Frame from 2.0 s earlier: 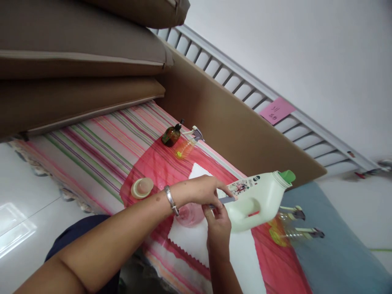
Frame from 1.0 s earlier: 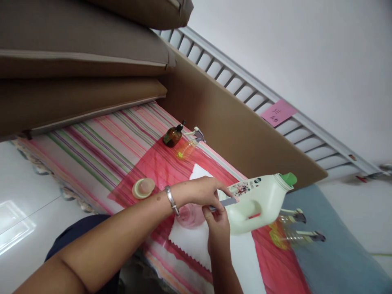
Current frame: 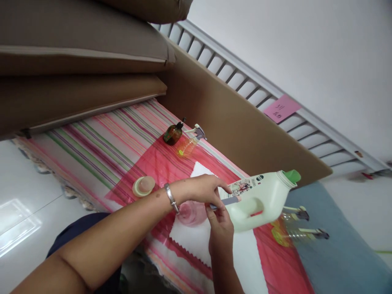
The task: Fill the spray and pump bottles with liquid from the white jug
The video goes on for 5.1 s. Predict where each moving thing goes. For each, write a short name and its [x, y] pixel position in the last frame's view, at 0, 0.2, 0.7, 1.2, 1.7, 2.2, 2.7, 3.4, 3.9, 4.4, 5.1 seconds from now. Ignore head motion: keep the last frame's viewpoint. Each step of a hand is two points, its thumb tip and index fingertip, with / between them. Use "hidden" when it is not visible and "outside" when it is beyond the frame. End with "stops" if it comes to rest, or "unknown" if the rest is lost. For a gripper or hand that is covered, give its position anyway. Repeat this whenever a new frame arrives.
pink spray bottle: [194, 212] [194, 212] [197, 214] [271, 267] [271, 267] [269, 265] [308, 277] [304, 261] [302, 259] [328, 266] [328, 266]
left hand: [224, 212]/[231, 195] [223, 211]/[231, 195] [229, 200]/[229, 185] [217, 203]/[215, 193] [214, 201]/[211, 192] [209, 209]/[208, 201] [192, 221]/[191, 220] [194, 216]/[190, 217] [194, 217]/[191, 218] [193, 233]/[193, 223] [191, 211]/[196, 209]
right hand: [209, 204]/[214, 192] [208, 204]/[215, 193] [219, 205]/[218, 198] [308, 270]/[300, 262] [310, 273]/[303, 263] [317, 255]/[320, 274] [351, 275]/[358, 283] [336, 259]/[339, 259] [338, 258]/[340, 262] [303, 195]/[300, 190] [195, 134]/[198, 136]

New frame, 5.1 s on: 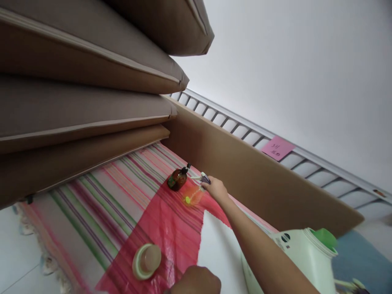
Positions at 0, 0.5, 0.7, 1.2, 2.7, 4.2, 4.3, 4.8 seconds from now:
clear yellow bottle: [192, 195] [234, 268] [242, 288] [235, 287] [226, 271] [220, 271] [218, 262] outside
grey and green trigger spray head: [205, 180] [272, 256] [283, 278] [266, 266] [278, 283] [353, 291] outside [263, 280]
left hand: outside outside/[228, 242] outside/[239, 265] outside/[239, 281] outside/[229, 269] outside/[227, 261] [229, 293]/[222, 251] outside/[257, 282]
right hand: [202, 181]/[205, 182] [262, 251]/[265, 261] [281, 285]/[280, 282] [255, 281]/[257, 274] outside outside/[360, 271] outside/[382, 287] [273, 291]/[267, 273]

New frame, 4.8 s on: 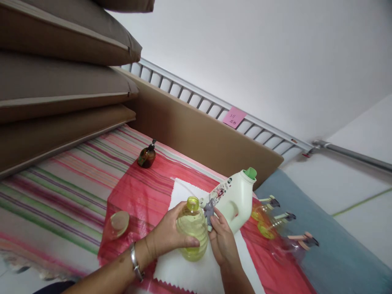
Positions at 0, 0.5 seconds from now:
grey and green trigger spray head: [209, 211] [190, 203]
right hand: [213, 214]/[213, 206] [194, 206]/[195, 203]

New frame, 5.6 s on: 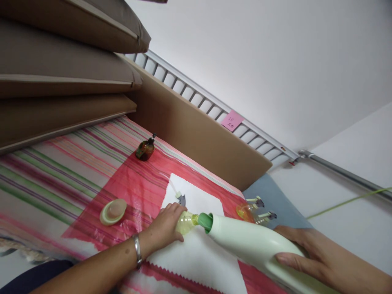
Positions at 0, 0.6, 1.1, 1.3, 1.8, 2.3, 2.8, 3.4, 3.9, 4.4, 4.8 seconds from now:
clear yellow bottle: hidden [185, 222] [185, 222] [183, 219] [179, 218] [179, 217] [168, 194] [172, 195] [178, 217] stops
grey and green trigger spray head: [182, 199] [182, 199] [182, 199] [182, 199] [182, 199] [182, 199] [182, 199] [185, 202] [242, 255] [243, 233] [187, 210]
white jug with green spout: hidden hidden hidden [250, 253] [223, 207] [212, 188] [209, 187] stops

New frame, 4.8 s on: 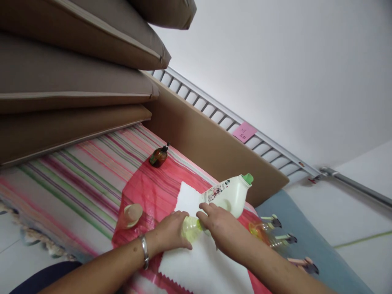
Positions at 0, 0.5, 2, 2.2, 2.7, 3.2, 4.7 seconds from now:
left hand: [192, 251]/[190, 217] [192, 250]/[189, 219] [190, 252]/[189, 220] [190, 252]/[190, 219] [193, 245]/[199, 218] [205, 233]/[203, 221] [205, 225]/[203, 220]
right hand: [216, 231]/[201, 226] [209, 227]/[208, 221] [204, 226]/[207, 224] [204, 224]/[206, 222] [202, 216]/[200, 206] [198, 216]/[196, 202] [205, 221]/[199, 215]

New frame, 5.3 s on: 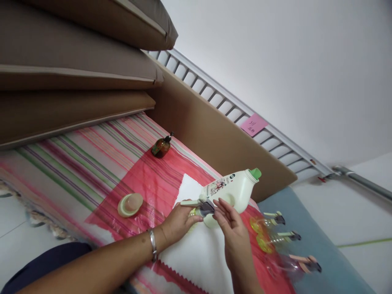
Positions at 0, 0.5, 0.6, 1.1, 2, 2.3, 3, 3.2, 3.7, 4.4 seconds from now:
clear yellow bottle: [194, 215] [191, 215] [190, 214] [182, 223] stops
left hand: [205, 217]/[209, 204] [201, 216]/[208, 205] [197, 219]/[205, 205] [199, 197]/[200, 184] [201, 197]/[201, 202] [200, 197]/[200, 202] [201, 199]/[199, 205] stops
right hand: [216, 210]/[217, 200] [202, 213]/[200, 207] [202, 213]/[201, 207] [200, 212]/[200, 204] [197, 213]/[200, 202] [197, 212]/[199, 202] [195, 213]/[196, 204] stops

